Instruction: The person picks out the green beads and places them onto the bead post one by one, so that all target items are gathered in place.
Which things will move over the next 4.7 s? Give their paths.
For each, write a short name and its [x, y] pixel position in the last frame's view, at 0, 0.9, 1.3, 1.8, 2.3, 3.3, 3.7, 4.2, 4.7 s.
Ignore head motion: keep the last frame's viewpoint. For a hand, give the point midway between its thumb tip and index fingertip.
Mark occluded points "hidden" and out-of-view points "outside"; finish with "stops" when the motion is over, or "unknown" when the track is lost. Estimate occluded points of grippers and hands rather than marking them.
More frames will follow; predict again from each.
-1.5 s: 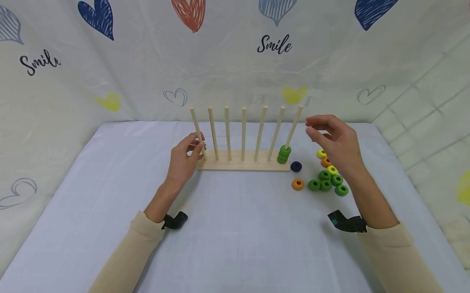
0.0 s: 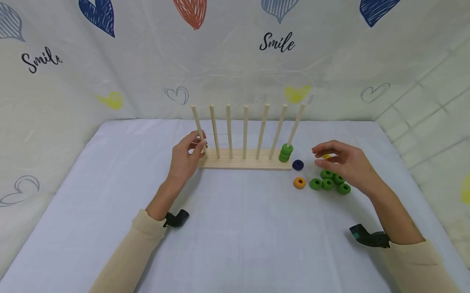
green wooden bead: [316, 184] [316, 184] [316, 184] [316, 184] [316, 186] [318, 162] [320, 153] [319, 142] [323, 134]
right hand: [322, 157] [321, 179] [322, 183] [322, 186] [321, 188] [325, 163] [325, 155] [326, 142] [330, 133]

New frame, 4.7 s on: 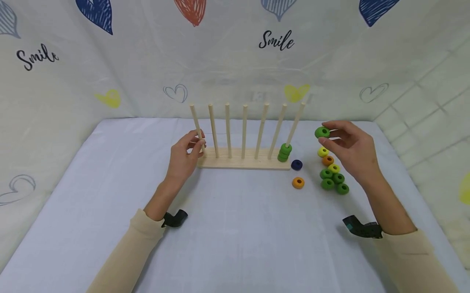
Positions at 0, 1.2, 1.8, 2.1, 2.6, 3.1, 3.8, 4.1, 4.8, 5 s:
green wooden bead: [322, 133] [318, 114] [314, 105] [315, 104] [311, 102] [305, 103] [288, 144] stops
right hand: [329, 133] [325, 113] [322, 104] [322, 103] [318, 102] [312, 103] [309, 109] [314, 111] [324, 128] [328, 133]

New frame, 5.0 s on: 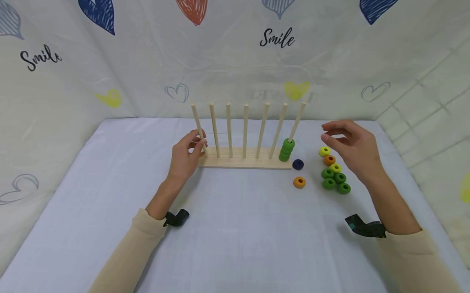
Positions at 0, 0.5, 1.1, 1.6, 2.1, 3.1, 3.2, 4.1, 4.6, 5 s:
green wooden bead: [340, 177] [340, 177] [340, 177] [340, 177] [340, 177] [337, 175] [337, 174] [341, 155] [341, 143] [338, 138]
right hand: [330, 131] [337, 145] [344, 160] [347, 166] [348, 173] [343, 174] [343, 173] [346, 156] [345, 145] [343, 141]

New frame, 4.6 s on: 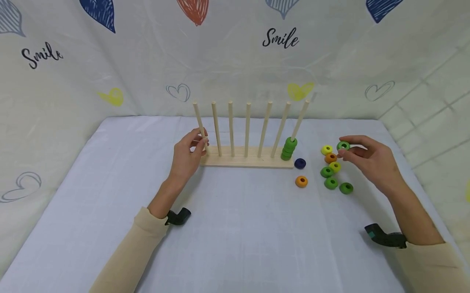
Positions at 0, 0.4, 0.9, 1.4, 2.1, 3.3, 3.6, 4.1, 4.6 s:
green wooden bead: [343, 146] [340, 142] [334, 135] [328, 128] [322, 115] [320, 106] [319, 105] [317, 102] [312, 99]
right hand: [348, 147] [345, 144] [340, 136] [335, 128] [330, 115] [329, 105] [328, 105] [326, 101] [320, 99]

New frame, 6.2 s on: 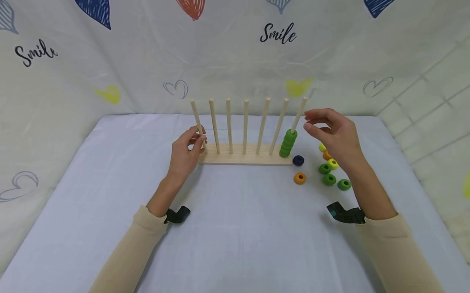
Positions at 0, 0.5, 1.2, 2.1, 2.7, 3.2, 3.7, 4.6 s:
green wooden bead: [325, 168] [325, 168] [325, 168] [325, 168] [325, 169] [321, 168] [319, 171] [322, 151]
right hand: [313, 119] [320, 132] [324, 147] [326, 162] [327, 166] [326, 170] [323, 172] [327, 150]

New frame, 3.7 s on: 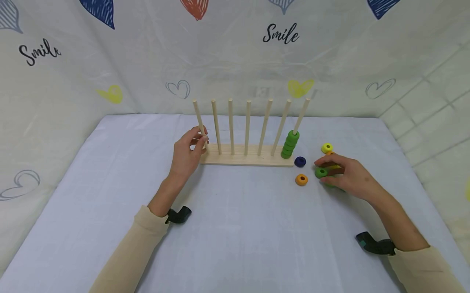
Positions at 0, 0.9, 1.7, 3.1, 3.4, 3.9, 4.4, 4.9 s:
green wooden bead: [321, 172] [325, 151] [319, 140] [322, 108] [323, 104] [319, 99] [316, 98] [311, 97]
right hand: [325, 174] [330, 152] [323, 140] [329, 108] [330, 104] [327, 100] [325, 98] [320, 97]

